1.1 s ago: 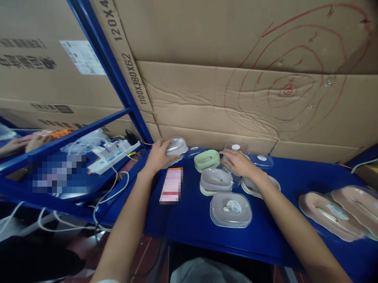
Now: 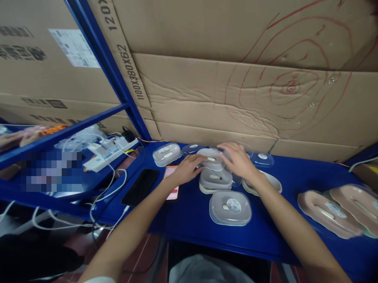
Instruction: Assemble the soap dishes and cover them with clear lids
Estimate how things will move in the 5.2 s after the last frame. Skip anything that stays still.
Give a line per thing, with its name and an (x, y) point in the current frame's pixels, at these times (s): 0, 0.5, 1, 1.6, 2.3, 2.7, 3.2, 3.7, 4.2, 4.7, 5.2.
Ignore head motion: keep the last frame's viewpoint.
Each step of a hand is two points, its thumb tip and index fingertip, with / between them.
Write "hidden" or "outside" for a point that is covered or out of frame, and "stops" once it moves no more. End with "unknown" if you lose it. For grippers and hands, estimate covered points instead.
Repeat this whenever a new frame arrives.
grey slotted soap dish insert: (211, 157) (209, 157) (232, 149) (235, 150) hidden hidden (244, 155) stops
grey slotted soap dish insert: (167, 154) (169, 153) (180, 153) (178, 151) (205, 148) (215, 149) (214, 155) stops
pink slotted soap dish insert: (358, 206) (358, 206) (358, 206) (358, 206) (358, 206) (358, 206) (339, 190) (324, 177) (197, 147) (196, 147) (221, 130)
cream soap dish base: hidden hidden hidden hidden hidden hidden hidden hidden hidden (188, 156) (198, 150)
clear plastic lid: (362, 202) (362, 202) (362, 202) (362, 202) (362, 202) (362, 202) (345, 188) (330, 175) (212, 142) (216, 150) hidden
left hand: (204, 167)/(209, 161) (183, 155)/(178, 143) (183, 145)/(181, 138) (185, 153)/(183, 150) (195, 153)/(198, 149) (205, 164)/(204, 147) (203, 159)/(204, 149) (206, 162)/(206, 148) (200, 157)/(186, 134) (200, 156)/(188, 135) (194, 154)/(188, 132)
right hand: (218, 157)/(216, 148) (215, 164)/(210, 160) (229, 153)/(223, 141) (237, 145)/(234, 143) (218, 158)/(214, 141) (220, 156)/(221, 150) unknown

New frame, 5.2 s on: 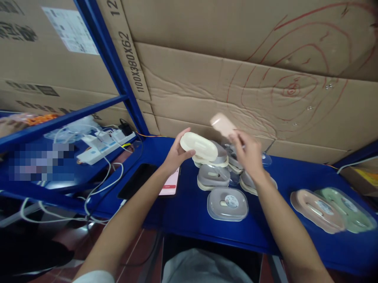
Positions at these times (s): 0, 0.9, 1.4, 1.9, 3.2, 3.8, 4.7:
pink slotted soap dish insert: (224, 127) (303, 174) stops
cream soap dish base: (199, 146) (260, 190) (287, 171) (295, 172) hidden hidden hidden
pink slotted soap dish insert: (317, 211) (317, 211) (317, 211) (306, 211) (274, 182) (268, 178) (268, 178)
clear plastic lid: (321, 208) (321, 208) (316, 209) (312, 211) (318, 208) stops
grey slotted soap dish insert: (227, 205) (227, 205) (227, 205) (225, 201) (234, 205) (234, 202) (237, 199)
clear plastic lid: (229, 203) (229, 203) (229, 203) (226, 199) (235, 202) (235, 198) (240, 194)
cream soap dish base: hidden hidden hidden hidden hidden (238, 219) (231, 226)
left hand: (195, 149)/(189, 128) (239, 241)/(220, 188) (227, 229)/(233, 212) (219, 212)/(222, 194) (232, 221)/(233, 213) (235, 219)/(233, 213) (235, 235)/(234, 227)
right hand: (235, 135)/(230, 133) (262, 216)/(256, 202) (288, 181)/(290, 170) (298, 216)/(295, 199) (273, 192)/(269, 181) (245, 212)/(239, 198) (247, 216)/(243, 205)

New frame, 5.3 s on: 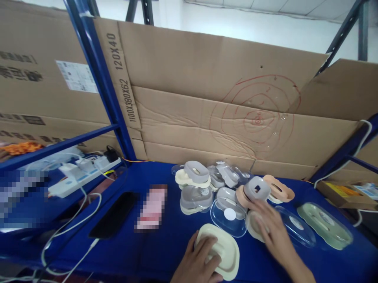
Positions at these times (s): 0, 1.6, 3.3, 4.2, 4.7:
clear plastic lid: (295, 226) (293, 236) hidden hidden hidden
grey slotted soap dish insert: (257, 189) (267, 204) stops
clear plastic lid: (229, 216) (231, 236) (229, 193) stops
cream soap dish base: (219, 251) (268, 192) stops
green slotted soap dish insert: (324, 225) (324, 225) (321, 224) (218, 246) (208, 240)
clear plastic lid: (327, 222) (327, 222) (324, 220) (251, 177) (242, 178)
cream soap dish base: hidden hidden hidden (227, 269) (226, 254)
left hand: (225, 279)/(216, 261) (221, 254)/(226, 254) (247, 216)/(250, 199) (226, 269)/(212, 225) (219, 268)/(203, 221)
right hand: (255, 220)/(248, 205) (297, 250)/(295, 227) (318, 229)/(329, 214) (250, 179)/(255, 165) (221, 271)/(211, 246)

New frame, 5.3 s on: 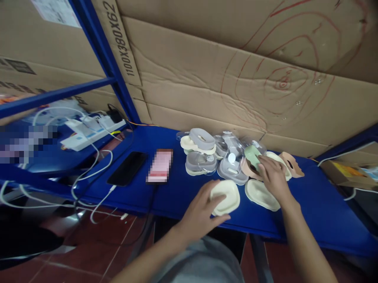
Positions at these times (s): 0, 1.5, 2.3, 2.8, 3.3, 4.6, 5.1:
pink slotted soap dish insert: (250, 169) (250, 169) (250, 169) (250, 169) (255, 173) (221, 200) (219, 200)
cream soap dish base: (262, 195) (261, 194) (262, 194) (222, 203) (220, 203) (222, 215) (220, 216)
clear plastic lid: (232, 159) (232, 159) (232, 159) (232, 159) (232, 159) (232, 169) (225, 199)
green slotted soap dish insert: (254, 157) (264, 168) stops
cream soap dish base: (224, 197) (209, 133) stops
left hand: (227, 216)/(227, 198) (223, 216)/(226, 205) (222, 217)/(225, 204) (219, 221)/(221, 210) (212, 219)/(218, 195) stops
right hand: (260, 166)/(256, 159) (270, 192)/(269, 182) (271, 197)/(266, 189) (248, 199)/(241, 188) (256, 187)/(258, 180) (236, 183)/(239, 183) (250, 201)/(249, 191)

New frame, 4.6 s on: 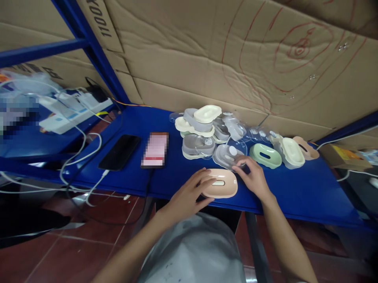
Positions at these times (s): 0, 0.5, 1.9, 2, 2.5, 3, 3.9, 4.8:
pink slotted soap dish insert: (219, 183) (218, 183) (286, 177) (288, 175) (291, 177) stops
clear plastic lid: (232, 153) (224, 182) (289, 177) (291, 175) (294, 175) stops
green slotted soap dish insert: (265, 156) (265, 156) (265, 156) (265, 156) (265, 156) (265, 156) (280, 150) (241, 156)
grey slotted soap dish insert: (228, 158) (228, 158) (228, 158) (231, 157) (227, 171) (241, 158) (270, 133) (270, 133)
cream soap dish base: hidden hidden (229, 168) (230, 168) (226, 182) (232, 180) (228, 173) (222, 172)
left hand: (210, 198)/(218, 180) (211, 200)/(217, 178) (218, 184)/(226, 169) (220, 179)/(228, 165) (219, 187)/(229, 179) (222, 191)/(229, 182) (218, 184)/(222, 179) (216, 182)/(220, 167)
right hand: (235, 166)/(238, 166) (248, 183)/(248, 174) (289, 188)/(294, 176) (286, 183)/(293, 169) (230, 178)/(224, 169) (245, 170)/(242, 162) (248, 137)/(252, 130) (229, 166)/(223, 152)

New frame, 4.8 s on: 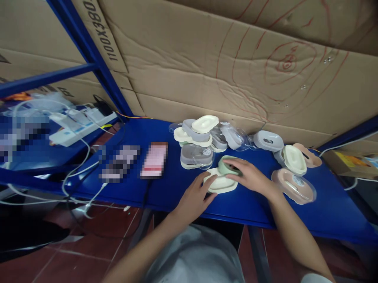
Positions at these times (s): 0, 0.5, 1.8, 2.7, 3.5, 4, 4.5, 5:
green slotted soap dish insert: (232, 167) (221, 174) (208, 187) (209, 188) (207, 187) (207, 188) (208, 188) (239, 171)
cream soap dish base: (220, 182) (219, 188) (209, 200) (210, 202) hidden hidden hidden hidden
clear plastic lid: (197, 155) (197, 155) (197, 155) (196, 155) (211, 186) (211, 185) (212, 186) (243, 169)
left hand: (214, 192)/(218, 177) (215, 191)/(218, 181) (202, 202)/(203, 192) (203, 202)/(203, 192) (202, 203)/(201, 179) (202, 203)/(202, 180) (202, 205)/(203, 182) (195, 187)/(197, 171)
right hand: (227, 175)/(221, 161) (221, 190)/(209, 177) (229, 154)/(228, 151) (206, 165)/(197, 151) (211, 201)/(205, 193) (212, 202)/(203, 188) (213, 204)/(202, 192) (244, 183)/(237, 171)

